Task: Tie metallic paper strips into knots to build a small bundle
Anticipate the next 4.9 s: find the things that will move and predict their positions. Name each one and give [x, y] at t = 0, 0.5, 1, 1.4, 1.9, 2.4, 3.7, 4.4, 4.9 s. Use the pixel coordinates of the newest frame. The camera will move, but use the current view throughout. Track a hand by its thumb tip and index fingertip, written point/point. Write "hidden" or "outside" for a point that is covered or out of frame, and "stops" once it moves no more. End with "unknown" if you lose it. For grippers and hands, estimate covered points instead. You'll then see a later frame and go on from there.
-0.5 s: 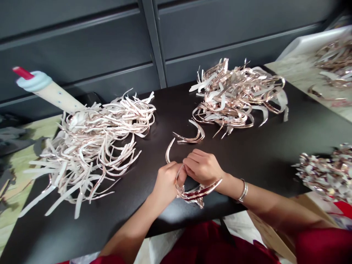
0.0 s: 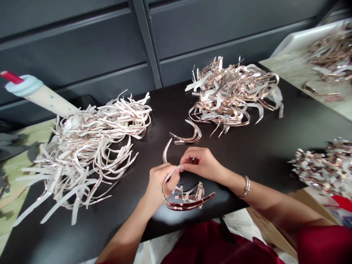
rose-gold and white paper strip: [169, 205] [173, 148] [161, 154] [170, 140] [175, 145] [171, 153] [165, 159] [169, 160] [174, 158]
left hand: [178, 170]/[179, 182] [179, 165]/[180, 176] [179, 171]/[181, 184] [177, 173]/[180, 180] [177, 171]/[175, 183] [188, 180]/[180, 157] [176, 183]/[176, 163] [179, 174]/[178, 171] [178, 177]/[182, 180]
right hand: [180, 165]/[182, 166] [178, 169]/[182, 173] [187, 171]/[187, 173] [194, 170]/[182, 173] [189, 164]/[188, 171] [184, 178]/[182, 175] [194, 166]/[177, 161] [200, 150]/[203, 148] [175, 173]/[183, 174]

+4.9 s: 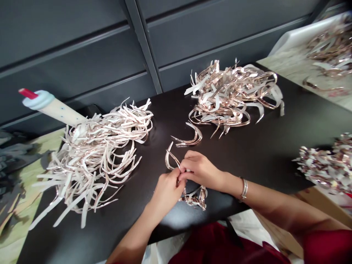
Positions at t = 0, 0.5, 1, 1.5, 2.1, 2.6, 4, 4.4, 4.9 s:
rose-gold and white paper strip: [176, 161] [179, 165] [173, 164] [173, 166] [177, 169] [99, 160] hidden hidden hidden
rose-gold and white paper strip: [167, 161] [167, 161] [167, 161] [167, 161] [167, 161] [167, 161] [180, 166] [160, 154] [158, 177]
left hand: [181, 178]/[185, 182] [183, 178]/[187, 175] [183, 175]/[176, 157] [180, 167]/[178, 158] [174, 167]/[176, 167] [134, 162]/[141, 160] [177, 167]/[180, 170] [170, 162]/[170, 171] [172, 165]/[175, 167]
right hand: [178, 175]/[185, 176] [185, 164]/[179, 165] [186, 167]/[174, 164] [191, 174]/[172, 163] [203, 176]/[182, 161] [203, 160]/[196, 156] [189, 161]/[188, 162] [187, 158]/[182, 158] [184, 163]/[179, 163]

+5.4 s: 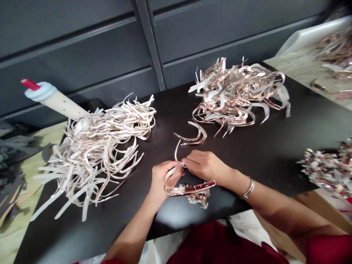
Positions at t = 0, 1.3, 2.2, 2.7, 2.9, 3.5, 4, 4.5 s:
rose-gold and white paper strip: [168, 192] [171, 183] [174, 193] [171, 201] [160, 190] [174, 153] [173, 145] [169, 156]
left hand: [182, 167]/[184, 169] [183, 170]/[185, 174] [184, 168]/[186, 170] [184, 168]/[185, 171] [183, 165]/[181, 172] [188, 171]/[186, 178] [183, 171]/[184, 177] [190, 177]/[188, 160]
right hand: [187, 164]/[189, 168] [184, 167]/[190, 173] [189, 163]/[190, 169] [186, 163]/[188, 168] [185, 166]/[189, 168] [192, 170]/[190, 170] [181, 168]/[187, 168] [185, 174]/[188, 178]

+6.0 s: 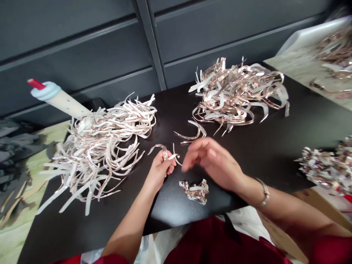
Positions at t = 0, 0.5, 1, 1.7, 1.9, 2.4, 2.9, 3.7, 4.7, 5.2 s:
rose-gold and white paper strip: [164, 150] [163, 147] [164, 147] [177, 150] [173, 151] [172, 150] [171, 154] [173, 153] [179, 150] [175, 157]
left hand: [174, 160]/[172, 158] [173, 159]/[173, 151] [178, 162]/[178, 153] [184, 170]/[184, 154] [185, 169]/[182, 154] [179, 165]/[180, 156] [177, 163]/[177, 160] [179, 164]/[178, 162] [182, 167]/[184, 159] [181, 163]/[180, 152]

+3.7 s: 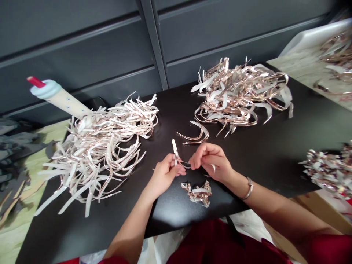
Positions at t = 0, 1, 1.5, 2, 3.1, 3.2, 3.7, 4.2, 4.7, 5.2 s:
rose-gold and white paper strip: [188, 168] [188, 168] [188, 168] [188, 168] [188, 168] [188, 168] [157, 151] [162, 156] [160, 142] [161, 191]
left hand: [182, 165]/[181, 164] [185, 168]/[187, 161] [184, 164]/[183, 153] [183, 161]/[183, 152] [177, 165]/[182, 159] [183, 168]/[188, 168] [164, 153]/[164, 153] [164, 154]/[164, 153] [181, 164]/[178, 159] [181, 160]/[182, 171]
right hand: [199, 159]/[200, 161] [183, 164]/[182, 166] [186, 163]/[179, 156] [194, 159]/[182, 153] [202, 206]/[189, 200] [203, 221]/[186, 199] [194, 177]/[187, 174] [192, 142]/[189, 150] [194, 162]/[188, 163] [187, 163]/[181, 162]

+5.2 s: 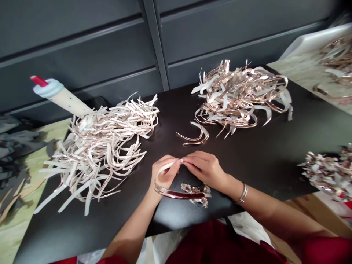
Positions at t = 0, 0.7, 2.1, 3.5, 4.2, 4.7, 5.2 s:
rose-gold and white paper strip: [161, 190] [185, 202] [165, 193] [183, 136] [173, 157] [178, 156] [176, 158]
left hand: [180, 160]/[181, 171] [183, 167]/[188, 170] [184, 162]/[185, 169] [183, 166]/[180, 175] [186, 180]/[187, 161] [183, 174]/[180, 157] [183, 169]/[182, 166]
right hand: [187, 163]/[181, 162] [184, 163]/[188, 171] [185, 162]/[186, 166] [190, 158]/[190, 164] [188, 170]/[178, 167] [197, 162]/[181, 157] [204, 154]/[202, 151]

